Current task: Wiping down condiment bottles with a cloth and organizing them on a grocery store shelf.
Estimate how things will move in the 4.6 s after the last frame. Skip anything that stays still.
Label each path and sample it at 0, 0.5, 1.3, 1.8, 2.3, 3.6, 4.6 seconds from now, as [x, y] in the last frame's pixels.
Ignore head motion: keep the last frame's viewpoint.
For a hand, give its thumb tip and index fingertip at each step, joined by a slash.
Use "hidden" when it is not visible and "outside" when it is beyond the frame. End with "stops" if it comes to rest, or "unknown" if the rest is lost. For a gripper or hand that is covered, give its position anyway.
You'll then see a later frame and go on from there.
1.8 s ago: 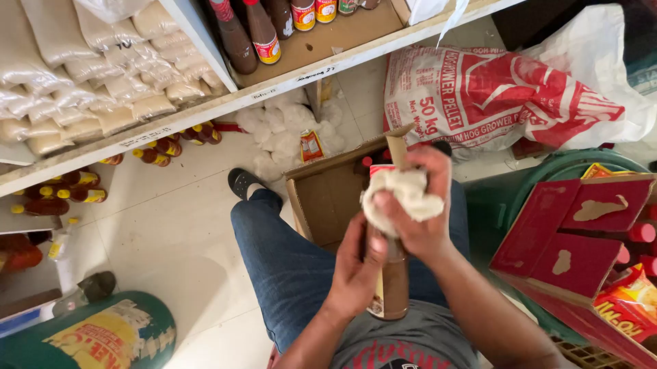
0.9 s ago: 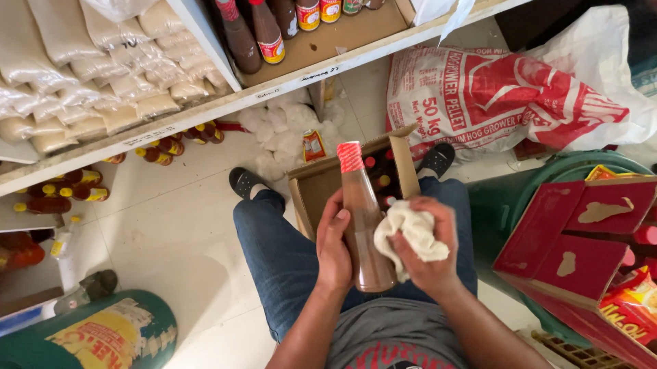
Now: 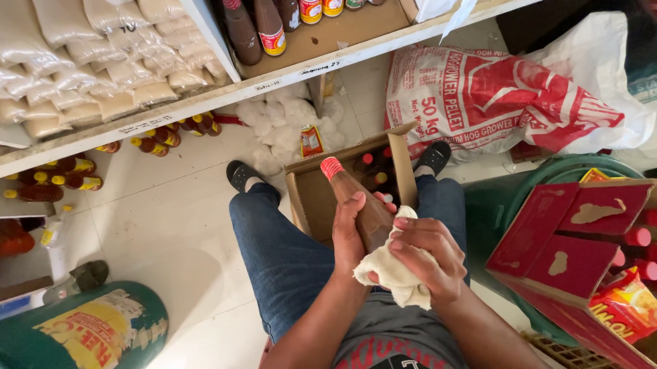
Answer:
cream wiping cloth: [395, 269] [393, 262] [400, 259] [401, 262] [400, 282] [437, 195] [439, 187]
brown sauce bottle with white cap, red seal and cream label: [362, 210] [349, 210] [335, 213] [337, 212] [337, 209] [403, 259] [392, 231]
left hand: [363, 193]/[370, 192] [335, 187]/[359, 190] [320, 196]/[337, 191] [321, 195]/[335, 189] [297, 195]/[342, 185] [391, 230]/[399, 225] [396, 259]/[386, 218]
right hand: [388, 263]/[386, 245] [378, 251]/[385, 240] [386, 253]/[393, 239] [380, 251]/[393, 239] [377, 277]/[387, 264] [394, 211]/[440, 162] [430, 201]/[428, 147]

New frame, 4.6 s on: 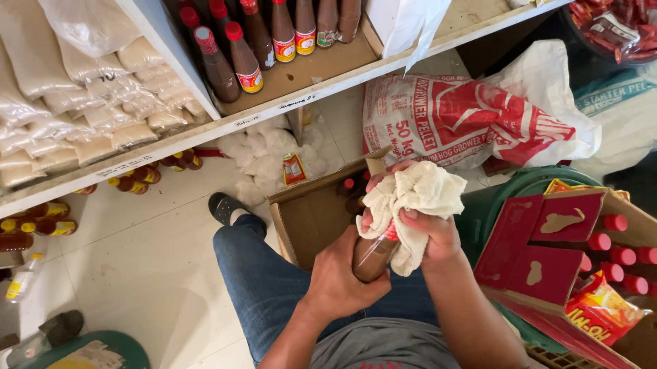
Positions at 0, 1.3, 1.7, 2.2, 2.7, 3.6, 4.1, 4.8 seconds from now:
cream wiping cloth: [413, 205] [362, 262] [372, 257] [360, 256] [352, 201] [367, 205] [375, 248] [368, 210]
brown sauce bottle with white cap, red seal and cream label: [376, 249] [313, 239] [303, 242] [313, 212] [353, 245] [363, 251] [333, 232] [336, 191]
left hand: [382, 276]/[369, 237] [349, 236]/[316, 216] [334, 242]/[309, 218] [290, 211]/[318, 194] [320, 231]/[335, 207] [345, 241]/[364, 223] [333, 238]/[323, 207] [346, 202]/[325, 179]
right hand: [406, 218]/[399, 169] [350, 224]/[341, 224] [352, 233]/[359, 224] [352, 272]/[352, 244] [333, 203]/[346, 187] [352, 209]/[368, 185] [367, 226]/[366, 234] [342, 205]/[336, 173]

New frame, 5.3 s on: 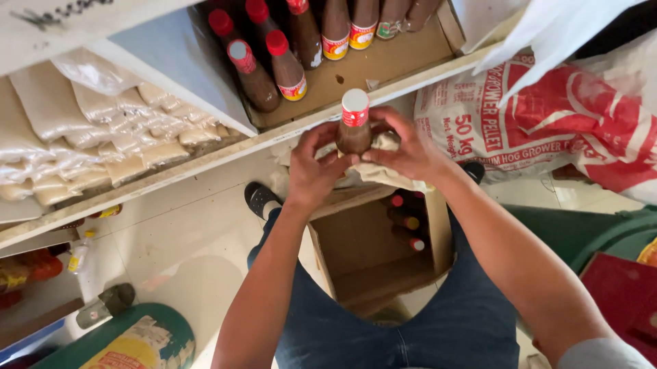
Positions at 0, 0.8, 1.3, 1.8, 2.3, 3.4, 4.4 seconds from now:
cream wiping cloth: [388, 167] [356, 99] [354, 104] [391, 182] [410, 274] [381, 274] [370, 233]
brown sauce bottle with white cap, red seal and cream label: [354, 131] [322, 71] [321, 64] [315, 58] stops
brown sauce bottle with white cap and red seal: [409, 240] [409, 240] [409, 240] [409, 240] [403, 244] [378, 266] [377, 276]
left hand: [353, 153]/[331, 120] [324, 91]/[303, 59] [326, 96]/[308, 68] [344, 213]/[340, 210] [382, 252]/[377, 235] [365, 270]/[374, 243] [354, 254]/[379, 250]
right hand: [361, 159]/[365, 115] [335, 87]/[330, 42] [336, 82]/[332, 37] [385, 159]/[384, 145] [405, 250]/[407, 255] [372, 274]/[405, 226] [357, 239]/[369, 213]

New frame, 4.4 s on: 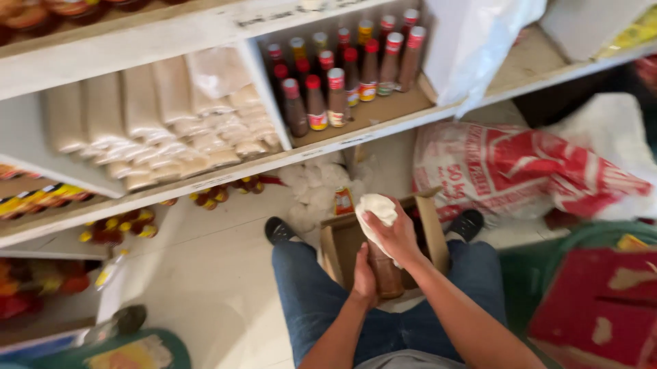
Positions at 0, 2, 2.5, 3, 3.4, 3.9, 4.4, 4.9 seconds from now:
cream wiping cloth: [377, 215] hidden [395, 293] [384, 333] [389, 262] [392, 316] [380, 251] [387, 332]
brown sauce bottle with white cap and red seal: [383, 261] [354, 223] [357, 277] [324, 273] [374, 301] [344, 269] [372, 303] [352, 277]
left hand: [363, 246]/[383, 244] [345, 248]/[357, 234] [352, 299]/[357, 264] [306, 283]/[315, 245] [378, 305]/[363, 260] [338, 281]/[330, 247] [369, 298]/[365, 261] [344, 291]/[342, 263]

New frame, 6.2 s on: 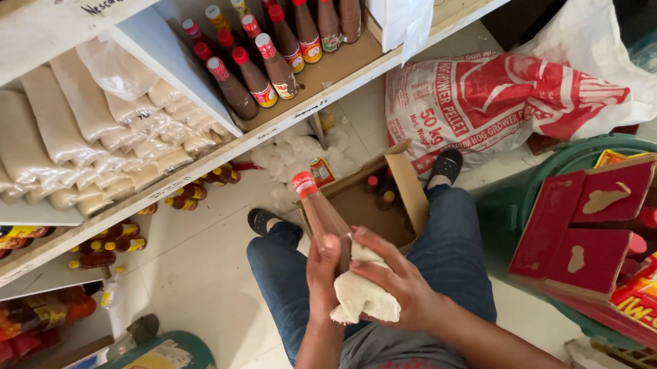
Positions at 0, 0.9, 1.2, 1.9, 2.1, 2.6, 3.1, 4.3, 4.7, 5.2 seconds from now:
cream wiping cloth: [363, 291] [372, 289] [378, 270] [405, 251] [374, 274] [372, 211] [366, 256] [375, 285] [377, 278] [381, 276]
brown sauce bottle with white cap and red seal: [327, 225] [317, 238] [317, 243] [336, 239] [328, 227] [380, 267] [325, 215] [314, 222] [337, 243] [351, 251]
left hand: [323, 243]/[341, 230] [320, 233]/[330, 223] [316, 234]/[331, 224] [342, 249]/[343, 229] [340, 244]/[333, 218] [355, 269]/[369, 238] [325, 236]/[315, 216] [335, 227]/[307, 206] [379, 242]/[340, 220] [385, 235]/[346, 219]
right hand: [351, 309]/[350, 267] [359, 296]/[364, 275] [364, 276]/[372, 260] [403, 269]/[421, 226] [377, 316]/[377, 258] [350, 227]/[375, 163] [355, 274]/[364, 224] [379, 253]/[375, 229] [391, 236]/[359, 242] [374, 232]/[358, 243]

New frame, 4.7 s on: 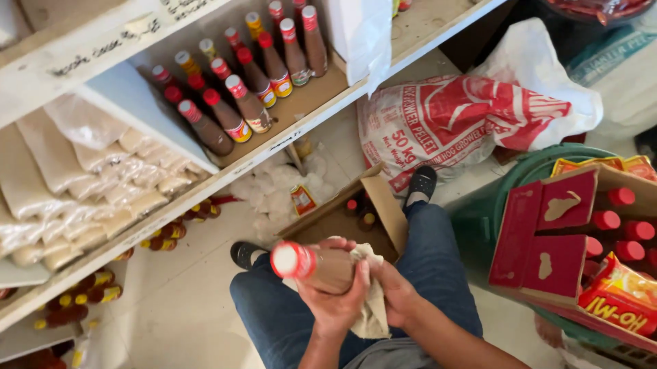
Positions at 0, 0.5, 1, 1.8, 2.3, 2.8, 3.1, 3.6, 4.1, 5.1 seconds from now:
cream wiping cloth: [369, 295] [373, 292] [372, 282] [366, 243] [351, 216] [377, 246] [367, 255] [362, 237] [377, 219] [366, 260]
brown sauce bottle with white cap and red seal: [323, 268] [338, 274] [324, 261] [302, 248] [356, 277] [358, 279] [354, 279] [352, 270] [370, 264] [316, 231]
left hand: [365, 262]/[324, 244] [370, 253]/[330, 243] [360, 249]/[317, 237] [280, 256]/[296, 229] [330, 288]/[344, 240] [359, 300]/[351, 257] [364, 282]/[352, 251] [357, 291]/[346, 245] [386, 291]/[368, 260] [348, 230]/[314, 213]
right hand: [378, 251]/[347, 261] [360, 250]/[346, 261] [354, 249]/[346, 259] [360, 279]/[363, 240] [341, 252]/[334, 200] [356, 221]/[354, 222] [355, 234]/[368, 247] [355, 248]/[362, 230] [374, 215]/[385, 223] [349, 225]/[347, 216]

